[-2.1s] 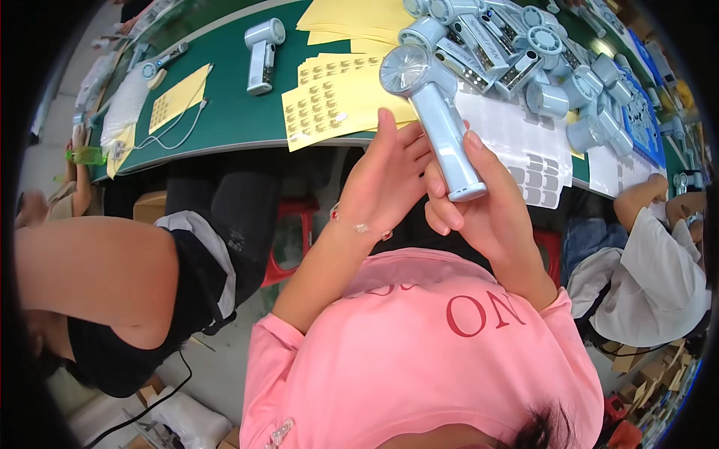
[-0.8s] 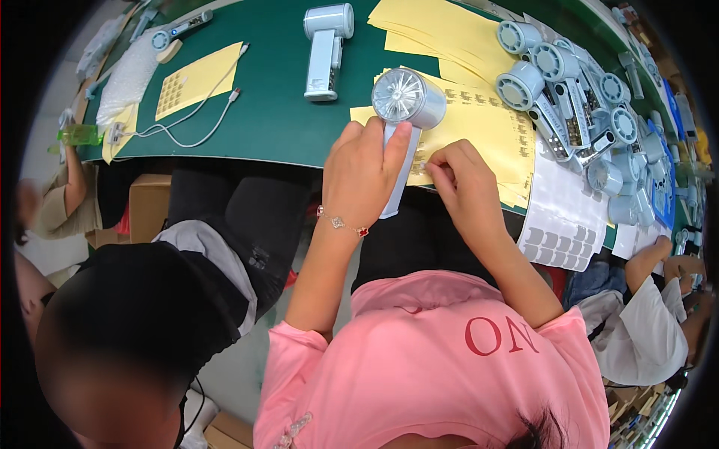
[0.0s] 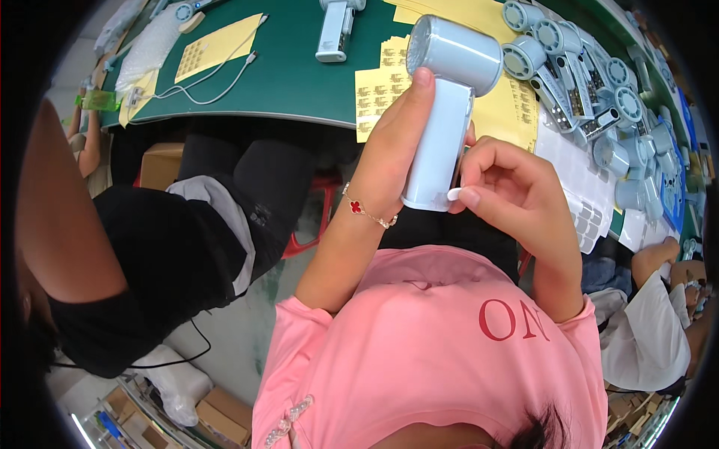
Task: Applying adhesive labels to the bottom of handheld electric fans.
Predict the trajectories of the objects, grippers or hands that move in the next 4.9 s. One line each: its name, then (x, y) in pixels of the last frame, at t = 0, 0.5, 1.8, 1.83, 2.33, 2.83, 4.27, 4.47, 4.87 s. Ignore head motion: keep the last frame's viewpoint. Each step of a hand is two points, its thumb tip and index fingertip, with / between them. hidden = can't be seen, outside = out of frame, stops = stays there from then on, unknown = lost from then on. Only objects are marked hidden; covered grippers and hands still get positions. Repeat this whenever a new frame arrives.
light blue handheld fan: (445, 112) (455, 127) (447, 136) (444, 136) (449, 129) outside (390, 9) stops
small clear printed label: (443, 199) (445, 210) (439, 212) (438, 213) (442, 217) hidden hidden hidden hidden
left hand: (413, 69)/(465, 91) (418, 72)/(475, 108) (407, 82)/(454, 104) (401, 84)/(451, 104) (386, 95)/(445, 95) (408, 13)/(377, 11) (402, 54)/(392, 80) (404, 57)/(392, 83) (425, 67)/(390, 82)
right hand: (463, 198)/(468, 184) (467, 209)/(473, 198) (454, 212)/(469, 201) (458, 210)/(474, 202) (468, 186)/(530, 91) (556, 13)/outside (435, 116)/(444, 113) (434, 118)/(443, 115) (445, 142)/(453, 138)

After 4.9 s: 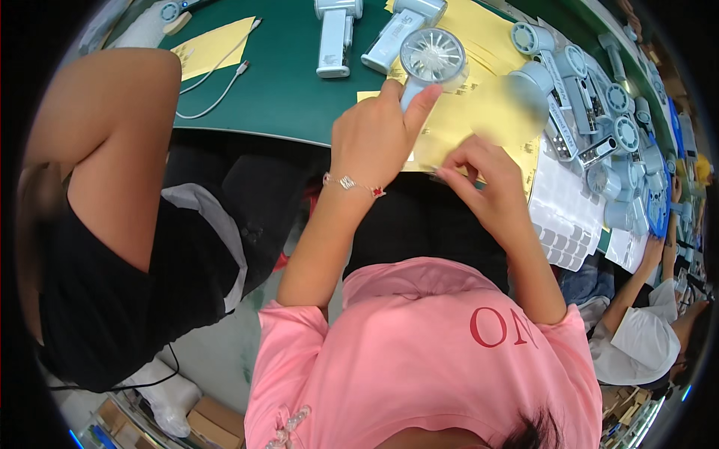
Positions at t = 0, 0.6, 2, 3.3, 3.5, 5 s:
light blue handheld fan: (425, 83) (457, 111) (460, 135) (390, 87) (399, 81) (488, 124)
small clear printed label: (434, 176) (455, 205) (451, 225) hidden hidden hidden
left hand: (435, 92)/(392, 101) (419, 59)/(476, 105) (412, 95)/(478, 136) (386, 78)/(384, 101) (396, 78)/(383, 99) (476, 94)/(503, 116)
right hand: (448, 170)/(457, 166) (478, 207)/(484, 193) (471, 218)/(481, 211) (430, 123)/(437, 122) (439, 126)/(449, 109) (535, 255)/(542, 247)

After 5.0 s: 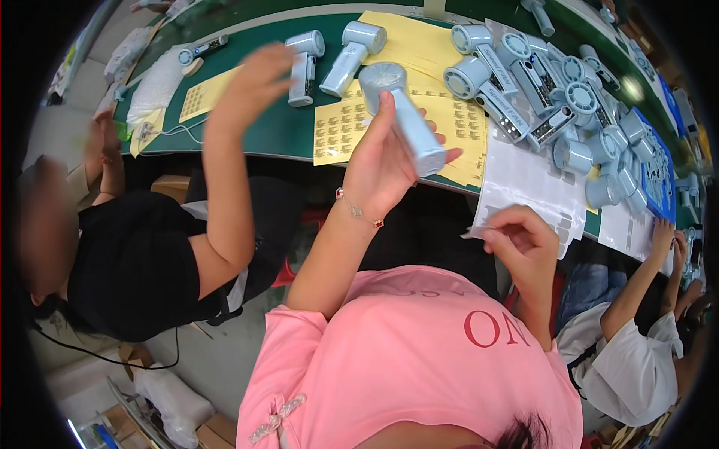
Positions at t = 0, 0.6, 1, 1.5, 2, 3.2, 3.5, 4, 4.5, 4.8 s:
light blue handheld fan: (404, 117) (405, 137) (404, 139) (406, 139) (406, 141) (407, 144) (407, 147) (394, 151) (400, 165) (391, 126)
gray adhesive label: (475, 233) (421, 195) (421, 184) (420, 181) (419, 187) (420, 187) (420, 189) (424, 185) (422, 205) (406, 171)
left hand: (382, 94)/(422, 108) (388, 109)/(427, 122) (388, 107)/(426, 114) (389, 108)/(429, 120) (393, 110)/(421, 114) (395, 114)/(429, 124) (397, 119)/(428, 126) (390, 122)/(421, 127) (394, 140)/(429, 148) (384, 109)/(417, 117)
right hand: (489, 235)/(494, 225) (437, 201)/(443, 191) (432, 189)/(438, 179) (433, 188)/(438, 178) (431, 191)/(437, 182) (431, 194)/(438, 185) (430, 193)/(439, 186) (431, 194)/(439, 187) (435, 190)/(430, 176) (402, 174)/(409, 133)

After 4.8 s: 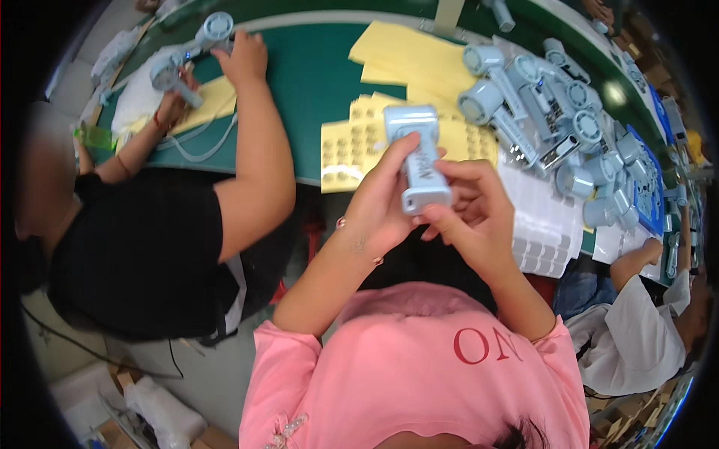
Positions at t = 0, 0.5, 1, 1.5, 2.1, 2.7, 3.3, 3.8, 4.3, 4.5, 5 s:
light blue handheld fan: (419, 157) (317, 65) (322, 72) stops
light blue handheld fan: (500, 13) (495, 9) (520, 40) (339, 109) (338, 108) (346, 112) (386, 131) (387, 137) (383, 139) (373, 149) (361, 116)
small clear printed label: hidden hidden hidden hidden hidden (405, 195) (397, 204) (394, 208) (396, 214) (384, 227) (367, 192)
left hand: (404, 134)/(435, 142) (336, 85)/(300, 85) (434, 118)/(412, 92) (359, 105)/(354, 125) (362, 115)/(352, 136) (335, 97)/(387, 123) (369, 102)/(420, 141) (365, 107)/(419, 143) (359, 113)/(411, 141) (340, 122)/(400, 144) (343, 99)/(371, 118)
right hand: (427, 207)/(433, 163) (484, 18)/(506, 29) (541, 85)/(544, 76) (418, 146)/(419, 138) (386, 154)/(389, 148) (423, 181)/(421, 176) (414, 193)/(415, 190) (412, 199)/(416, 196) (407, 207)/(419, 203) (447, 185)/(452, 186) (479, 136)/(506, 103)

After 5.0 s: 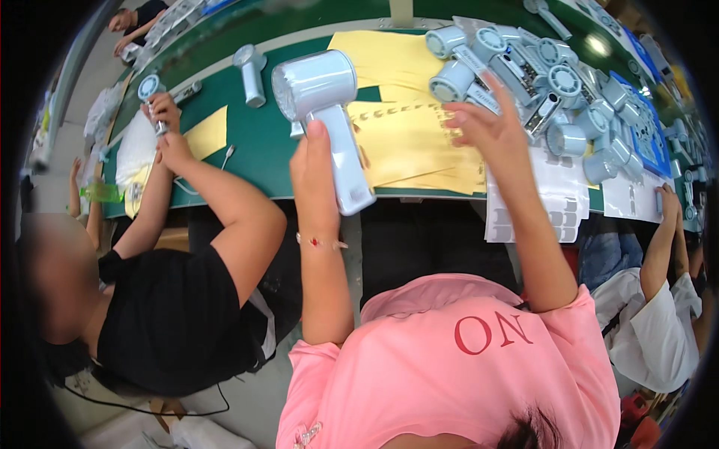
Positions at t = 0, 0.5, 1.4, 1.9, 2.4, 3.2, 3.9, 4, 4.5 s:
light blue handheld fan: (334, 127) (344, 71) (353, 75) stops
light blue handheld fan: (472, 92) (471, 91) (321, 138) (352, 136) (368, 132) (358, 117) (379, 127) (379, 128) (374, 134)
small clear printed label: hidden hidden hidden hidden hidden (423, 168) (391, 195) (390, 196) (387, 202)
left hand: (314, 114)/(349, 125) (365, 80)/(323, 85) (333, 131)/(322, 131) (379, 138)/(348, 133) (387, 127)/(366, 129) (356, 101)/(373, 113) (331, 98)/(402, 121) (331, 99)/(403, 121) (325, 107)/(399, 131)
right hand: (457, 118)/(479, 78) (502, 124)/(514, 71) (390, 143)/(397, 141) (432, 134)/(435, 131) (410, 140)/(418, 139) (431, 160)/(433, 152) (409, 182)/(413, 178) (409, 184)/(413, 181) (403, 195)/(412, 189)

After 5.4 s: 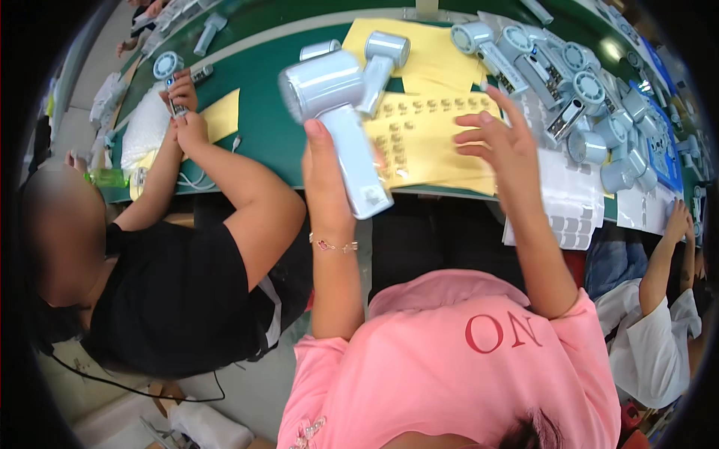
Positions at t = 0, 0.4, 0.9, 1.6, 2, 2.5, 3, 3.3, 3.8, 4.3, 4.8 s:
light blue handheld fan: (343, 130) (339, 79) (350, 72) (418, 101) (488, 80) (470, 88) stops
light blue handheld fan: (537, 10) (537, 10) outside outside (517, 23) (335, 116) (370, 117) (367, 116) (372, 110) (353, 125) (373, 140)
small clear printed label: (372, 198) (364, 145) (357, 105) hidden hidden hidden hidden hidden hidden hidden hidden
small clear printed label: hidden hidden hidden hidden hidden hidden hidden hidden (437, 149) (423, 180) (415, 193)
left hand: (313, 115)/(359, 114) (320, 68)/(330, 91) (332, 46)/(353, 64) (427, 93)/(408, 111) (500, 104)/(461, 93) (330, 101)/(365, 99) (404, 125)/(384, 121) (407, 125)/(387, 127) (413, 116)/(386, 127) (333, 96)/(403, 104) (343, 105)/(417, 108)
right hand: (465, 126)/(478, 88) (528, 13)/outside (528, 9)/outside outside (547, 63)/(550, 39) (434, 152)/(448, 120) (433, 132)/(436, 132) (427, 133)/(432, 134) (448, 140)/(451, 138) (440, 172)/(443, 169) (433, 183)/(437, 181)

